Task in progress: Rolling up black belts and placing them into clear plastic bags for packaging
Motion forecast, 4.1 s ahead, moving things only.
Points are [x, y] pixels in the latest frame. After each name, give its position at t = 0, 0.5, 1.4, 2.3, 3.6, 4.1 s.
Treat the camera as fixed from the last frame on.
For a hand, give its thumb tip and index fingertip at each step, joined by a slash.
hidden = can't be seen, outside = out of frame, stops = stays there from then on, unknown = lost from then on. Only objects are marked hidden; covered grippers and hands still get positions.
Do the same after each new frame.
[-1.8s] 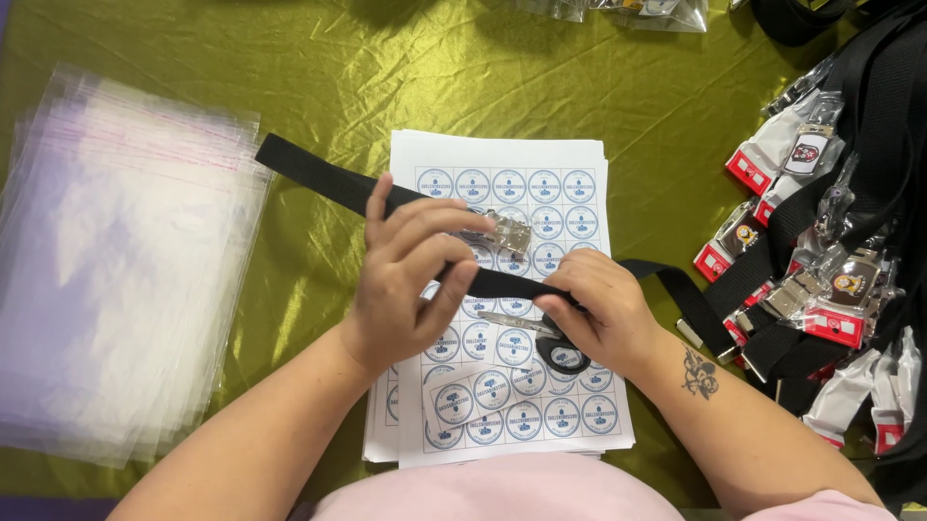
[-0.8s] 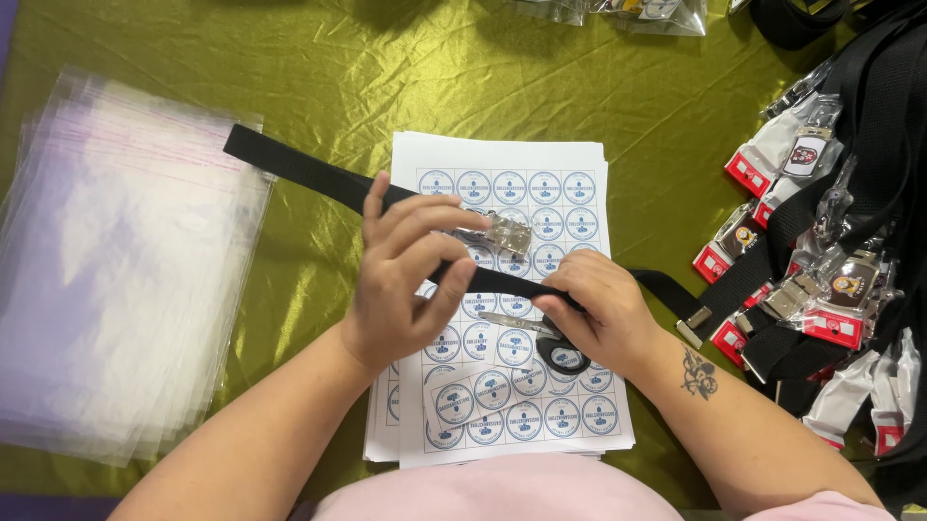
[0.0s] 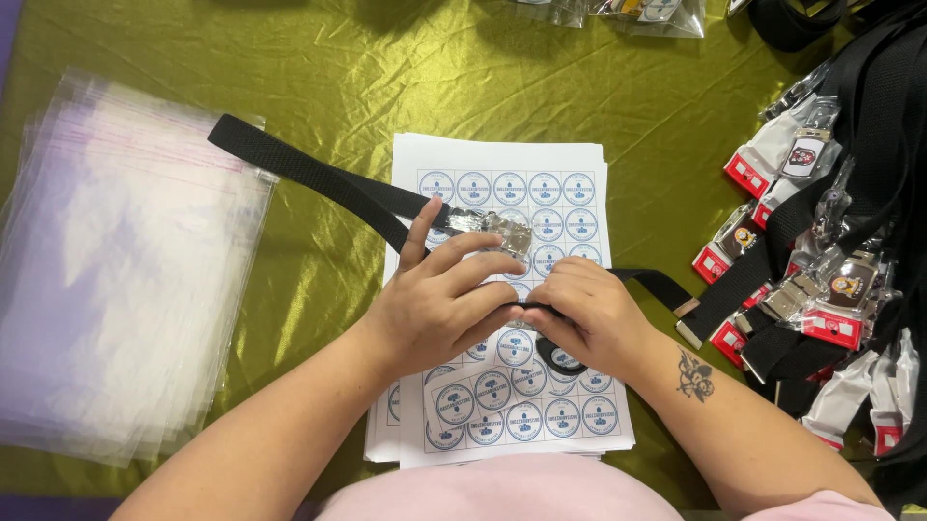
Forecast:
black belt with silver buckle: [391, 220] [388, 210] [423, 209] [403, 225] [404, 223] [391, 212]
left hand: [525, 304]/[505, 298] [481, 278]/[472, 280] [509, 278]/[514, 255] [451, 231]/[447, 233] [509, 299]/[512, 293] [480, 271]/[487, 268]
right hand: [526, 306]/[527, 304] [543, 297]/[539, 295] [524, 312]/[532, 312] [549, 284]/[547, 281] [576, 232]/[566, 212] [601, 221]/[580, 223]

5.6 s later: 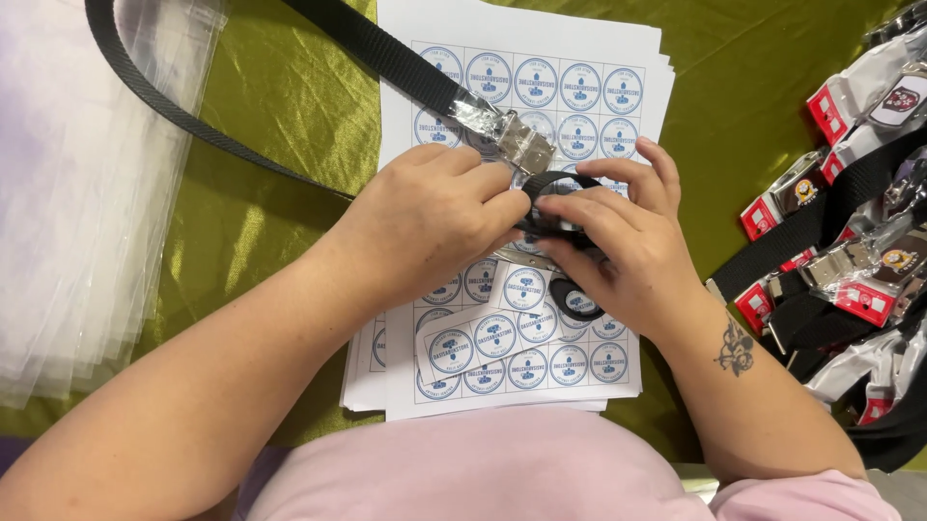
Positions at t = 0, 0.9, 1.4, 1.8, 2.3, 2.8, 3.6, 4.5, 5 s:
black belt with silver buckle: [427, 123] [421, 122] [443, 135] [454, 133] [465, 137] [474, 140] [487, 137] [500, 142] [514, 158]
left hand: [523, 217]/[489, 220] [525, 235]/[491, 229] [497, 233]/[500, 203] [526, 222]/[504, 220] [502, 232]/[528, 179] [511, 226]/[523, 193] [501, 216]/[523, 190] [527, 213]/[502, 223] [505, 217]/[495, 203]
right hand: [537, 236]/[549, 205] [549, 252]/[546, 228] [595, 235]/[574, 243] [553, 255]/[553, 222] [593, 232]/[578, 250] [535, 255]/[542, 225] [570, 226]/[549, 228] [554, 240]/[542, 229] [607, 203]/[589, 213]

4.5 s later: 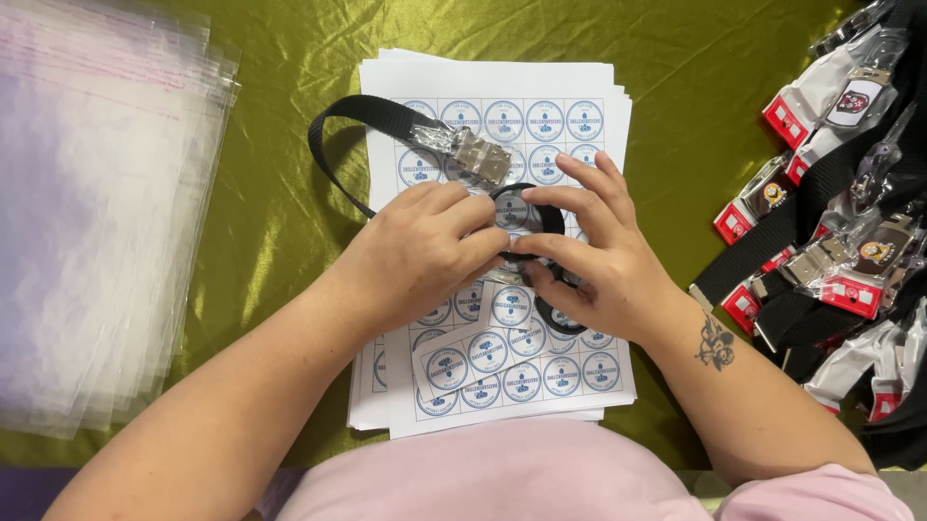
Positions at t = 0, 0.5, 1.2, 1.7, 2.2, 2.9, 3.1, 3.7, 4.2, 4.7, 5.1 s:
black belt with silver buckle: [471, 177] [486, 189] [499, 194] [507, 191] [514, 197] [515, 173] [516, 182] [506, 206] [508, 195] [510, 186] [526, 182]
left hand: [501, 237]/[478, 247] [483, 241]/[471, 230] [493, 245]/[507, 209] [504, 241]/[491, 227] [498, 242]/[491, 223] [476, 189]/[459, 158] [462, 187]/[459, 182] [465, 208]/[463, 170] [464, 182]/[464, 148] [473, 194]/[481, 145] [470, 194]/[487, 151]
right hand: [529, 258]/[517, 250] [576, 221]/[560, 232] [564, 234]/[550, 251] [519, 268]/[525, 236] [575, 229]/[556, 231] [571, 207]/[548, 197] [569, 220]/[549, 210] [542, 256]/[510, 231] [529, 241]/[518, 220] [565, 214]/[545, 216] [535, 233]/[523, 217]

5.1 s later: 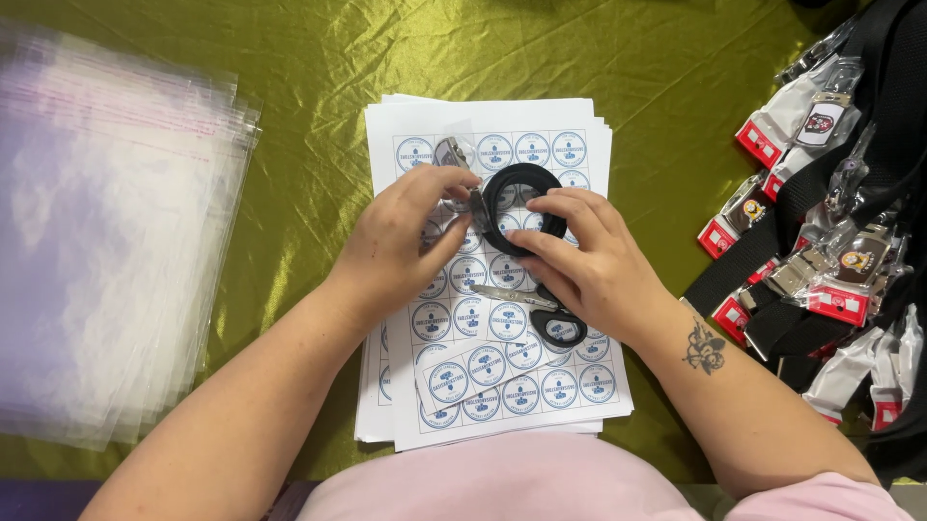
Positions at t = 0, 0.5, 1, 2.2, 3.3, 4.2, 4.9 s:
black belt with silver buckle: [514, 207] [529, 193] [532, 187] [529, 191] [565, 180] stops
clear plastic bag: hidden hidden hidden hidden [108, 251] [87, 217] [349, 127]
left hand: [464, 219]/[477, 181] [450, 216]/[469, 173] [461, 223]/[485, 180] [480, 237]/[470, 173] [187, 151]/[175, 147] [151, 75]/[121, 127] [434, 212]/[432, 212]
right hand: [525, 253]/[513, 239] [542, 235]/[530, 211] [550, 221]/[540, 213] [541, 232]/[549, 217] [554, 223]/[566, 202] [547, 229]/[563, 186] [557, 213]/[573, 202]

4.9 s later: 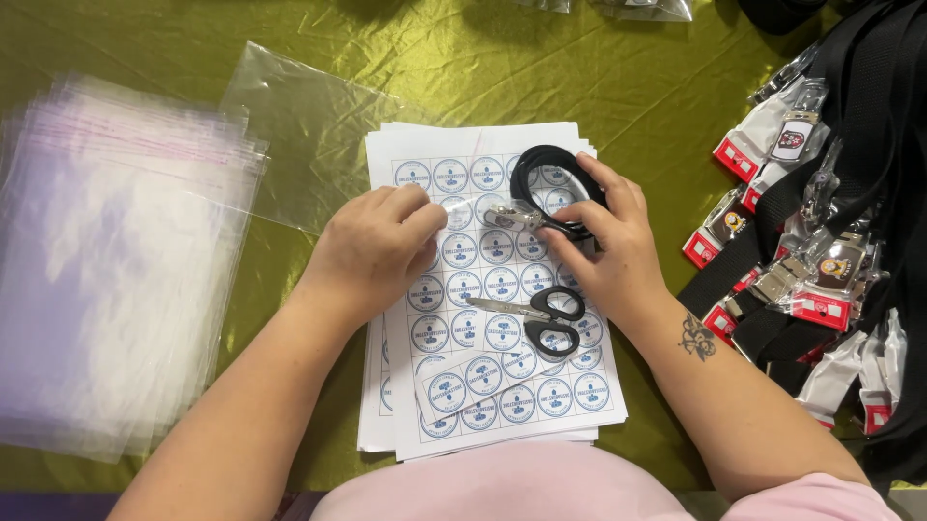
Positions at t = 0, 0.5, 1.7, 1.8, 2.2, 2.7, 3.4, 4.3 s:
black belt with silver buckle: [550, 192] [537, 206] [522, 209] [522, 209] [499, 243] [517, 213] [505, 212] [493, 216]
clear plastic bag: [348, 152] [332, 145] [434, 130] [441, 129] [428, 115] [457, 115] [450, 149] [431, 159]
left hand: [428, 229]/[425, 228] [408, 230]/[430, 214] [430, 216]/[443, 208] [430, 206]/[444, 187] [408, 200]/[424, 155] [447, 232]/[481, 199] [527, 308]/[577, 284] [438, 229]/[429, 216]
right hand: [543, 227]/[558, 216] [544, 229]/[544, 208] [545, 231]/[534, 225] [544, 233]/[533, 225] [534, 262]/[518, 264] [543, 241]/[530, 238] [524, 259]/[522, 235] [522, 254]/[514, 235]

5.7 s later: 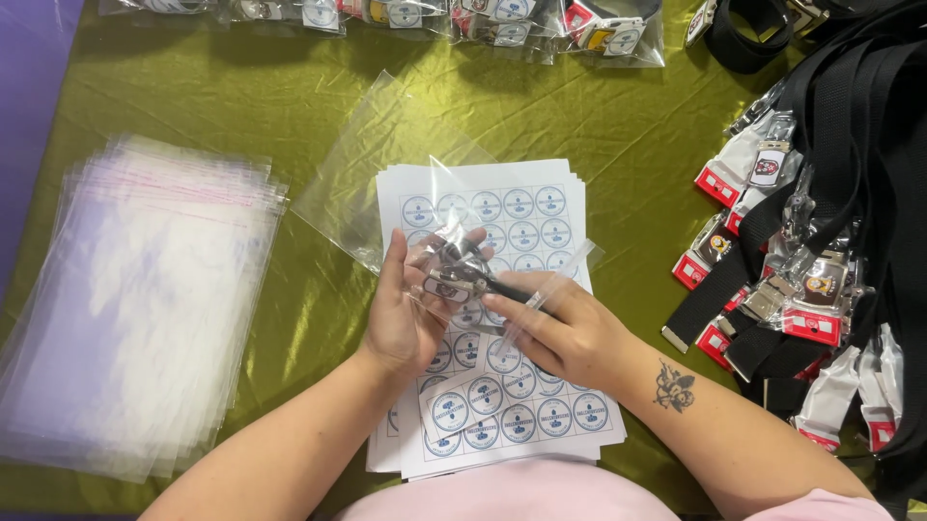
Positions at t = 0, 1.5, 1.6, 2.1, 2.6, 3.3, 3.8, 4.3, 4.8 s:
black belt with silver buckle: [466, 272] [486, 253] [481, 253] [491, 261] [497, 265] [492, 262] [488, 251] [483, 246] [473, 242]
clear plastic bag: [435, 217] [515, 281] [512, 274] [523, 285] [528, 290] [522, 284] [510, 272] [508, 268] [500, 265]
left hand: [395, 233]/[449, 234] [445, 270]/[498, 244] [406, 249]/[467, 229] [423, 257]/[480, 229] [438, 265]/[490, 245] [426, 251]/[484, 243] [417, 242]/[466, 218] [419, 253]/[457, 215] [429, 253]/[454, 212]
right hand: [509, 323]/[488, 296] [506, 312]/[502, 296] [504, 307]/[496, 291] [504, 317]/[513, 307] [509, 320]/[513, 308] [508, 309]/[517, 288] [504, 311]/[500, 283] [507, 299]/[531, 233] [538, 292]/[526, 244]

